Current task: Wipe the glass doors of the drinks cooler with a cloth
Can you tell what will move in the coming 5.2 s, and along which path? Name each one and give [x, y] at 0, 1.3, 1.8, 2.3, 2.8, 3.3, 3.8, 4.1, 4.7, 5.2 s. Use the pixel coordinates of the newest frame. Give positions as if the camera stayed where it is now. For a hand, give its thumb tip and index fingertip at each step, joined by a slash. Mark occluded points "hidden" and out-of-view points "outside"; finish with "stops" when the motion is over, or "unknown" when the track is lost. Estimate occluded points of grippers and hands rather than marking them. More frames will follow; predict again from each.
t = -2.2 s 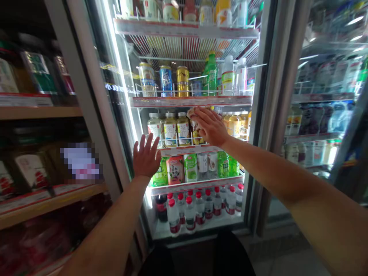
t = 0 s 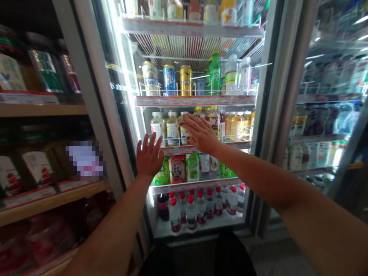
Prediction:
beige and brown patterned cloth: [182, 121] [206, 126] [226, 129] [234, 134] [218, 144] [196, 152] [190, 148] [184, 149] [174, 158] [169, 163]
right hand: [191, 136]/[181, 125] [213, 138]/[204, 127] [229, 143]/[223, 131] [235, 144]/[232, 131] [222, 155]/[214, 143] [204, 163]/[193, 154] [197, 160]/[186, 151] [192, 160]/[181, 151] [184, 171]/[172, 162] [177, 174]/[167, 169]

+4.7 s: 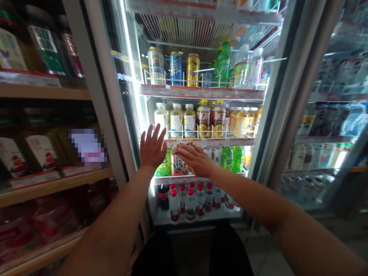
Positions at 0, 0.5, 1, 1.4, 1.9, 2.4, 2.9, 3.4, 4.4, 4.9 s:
beige and brown patterned cloth: [177, 150] [172, 155] [174, 164] [179, 159] [194, 158] [203, 155] [206, 156] [209, 142] [226, 160] [221, 165]
left hand: [166, 142]/[166, 128] [166, 142]/[166, 128] [166, 143]/[166, 128] [166, 142]/[166, 129] [165, 142]/[166, 129] [165, 143]/[166, 129] [173, 148]/[172, 133] [209, 159]/[215, 152] [221, 173]/[230, 168] [218, 174]/[223, 170]
right hand: [187, 164]/[175, 154] [180, 166]/[169, 160] [182, 173]/[172, 170] [188, 169]/[177, 164] [200, 168]/[191, 161] [208, 165]/[200, 157] [212, 165]/[204, 154] [214, 150]/[211, 133] [231, 132]/[231, 117] [231, 132]/[231, 117]

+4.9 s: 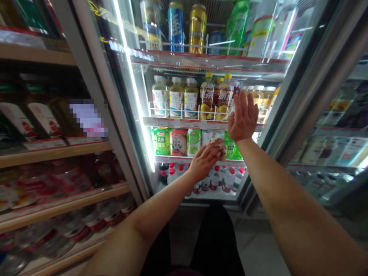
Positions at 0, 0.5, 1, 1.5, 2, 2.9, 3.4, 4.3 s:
beige and brown patterned cloth: [217, 150] [207, 160] [203, 144] [199, 142] [201, 141] [183, 139] [166, 135] [151, 129]
left hand: [213, 159]/[219, 155] [201, 167]/[208, 164] [197, 154]/[207, 147] [197, 156]/[206, 148] [199, 155]/[207, 146] [187, 155]/[190, 144] [168, 150]/[174, 140] [160, 143]/[159, 132]
right hand: [233, 113]/[235, 95] [232, 115]/[235, 96] [228, 120]/[234, 104] [229, 127]/[232, 113] stops

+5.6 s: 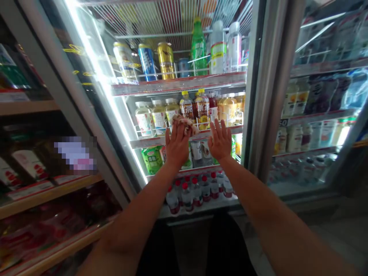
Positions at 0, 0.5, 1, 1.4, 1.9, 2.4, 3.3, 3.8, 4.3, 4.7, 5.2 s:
beige and brown patterned cloth: [185, 125] [196, 121] [200, 115] [181, 115] [151, 124] [123, 123] [137, 80] [184, 93] [194, 95] [202, 91] [180, 76]
left hand: [186, 141]/[191, 131] [196, 137]/[202, 126] [202, 128]/[209, 118] [181, 129]/[189, 118] [152, 136]/[159, 127] [133, 138]/[135, 127] [155, 101]/[151, 85] [186, 108]/[193, 97] [190, 108]/[201, 97] [198, 103]/[208, 94] [179, 93]/[191, 80]
right hand: [210, 137]/[210, 123] [213, 136]/[210, 124] [220, 119]/[219, 103] [219, 120]/[220, 104] [219, 121]/[219, 104] [219, 120]/[219, 104] [219, 121]/[219, 104] [219, 122]/[218, 105] [220, 95]/[222, 75] [220, 97]/[223, 78] [222, 99]/[223, 79]

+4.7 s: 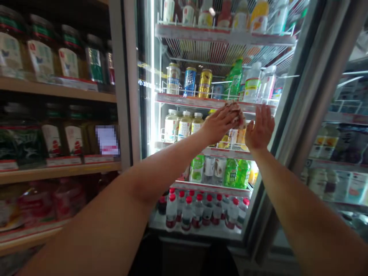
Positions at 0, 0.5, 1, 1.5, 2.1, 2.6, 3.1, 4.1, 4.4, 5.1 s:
beige and brown patterned cloth: [235, 114] [220, 98] [189, 77] [179, 82] [162, 91] [160, 71] [188, 71] [238, 72] [239, 80] [246, 104]
left hand: [229, 124]/[240, 118] [214, 111]/[227, 103] [193, 96]/[199, 85] [181, 100]/[188, 90] [171, 103]/[172, 90] [177, 82]/[167, 73] unknown
right hand: [250, 123]/[256, 107] [251, 124]/[256, 108] [252, 124]/[256, 109] [253, 124]/[256, 109] [252, 125]/[256, 110] [252, 126]/[255, 109] [252, 126]/[255, 108] [253, 127]/[253, 109] [255, 121]/[256, 106] [260, 105]/[267, 90]

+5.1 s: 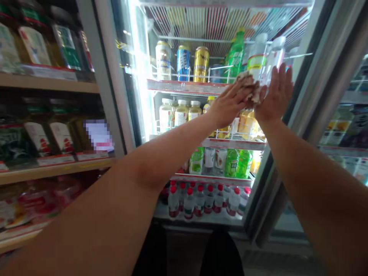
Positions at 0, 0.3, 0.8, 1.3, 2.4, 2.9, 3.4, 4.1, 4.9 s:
beige and brown patterned cloth: [248, 87] [233, 81] [218, 93] [217, 108] [179, 96] [158, 97] [135, 115] [137, 117] [151, 124]
left hand: [239, 103]/[251, 94] [229, 101]/[242, 92] [213, 107]/[224, 99] [209, 118]/[222, 110] [177, 114]/[187, 104] [156, 114]/[167, 104] [137, 128]/[143, 115] [144, 135]/[147, 121] [161, 141]/[160, 127]
right hand: [265, 87]/[273, 68] [266, 91]/[271, 72] [267, 92]/[271, 72] [241, 112]/[250, 94] [241, 114]/[250, 100] [241, 116]/[249, 101] stops

